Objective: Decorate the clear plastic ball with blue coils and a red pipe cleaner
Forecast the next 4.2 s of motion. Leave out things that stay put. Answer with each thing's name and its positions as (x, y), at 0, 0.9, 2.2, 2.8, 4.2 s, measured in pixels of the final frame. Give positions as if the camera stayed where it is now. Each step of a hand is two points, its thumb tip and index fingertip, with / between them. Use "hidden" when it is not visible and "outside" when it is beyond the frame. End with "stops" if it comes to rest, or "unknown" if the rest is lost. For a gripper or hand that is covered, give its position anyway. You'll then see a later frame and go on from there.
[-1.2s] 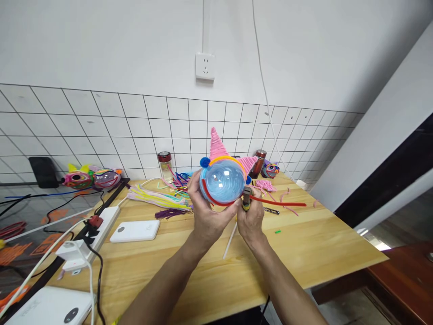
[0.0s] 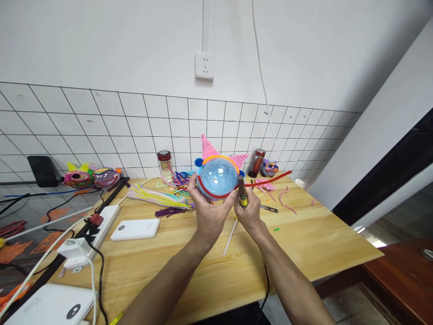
clear plastic ball with blue coils and pink ears: (219, 176) (212, 174) (223, 183) (226, 185) (228, 186)
yellow-handled cutting pliers: (242, 193) (251, 193) (298, 202) stops
red pipe cleaner: (265, 182) (246, 176) (256, 190) (259, 207) (284, 194)
left hand: (233, 190)/(198, 173) (226, 184)/(196, 171) (233, 194)/(210, 177) (238, 196)/(212, 179) (239, 196)/(215, 180)
right hand: (236, 194)/(236, 194) (246, 196)/(251, 183) (244, 199)/(246, 191) (244, 196)/(243, 195) (278, 201)/(281, 204)

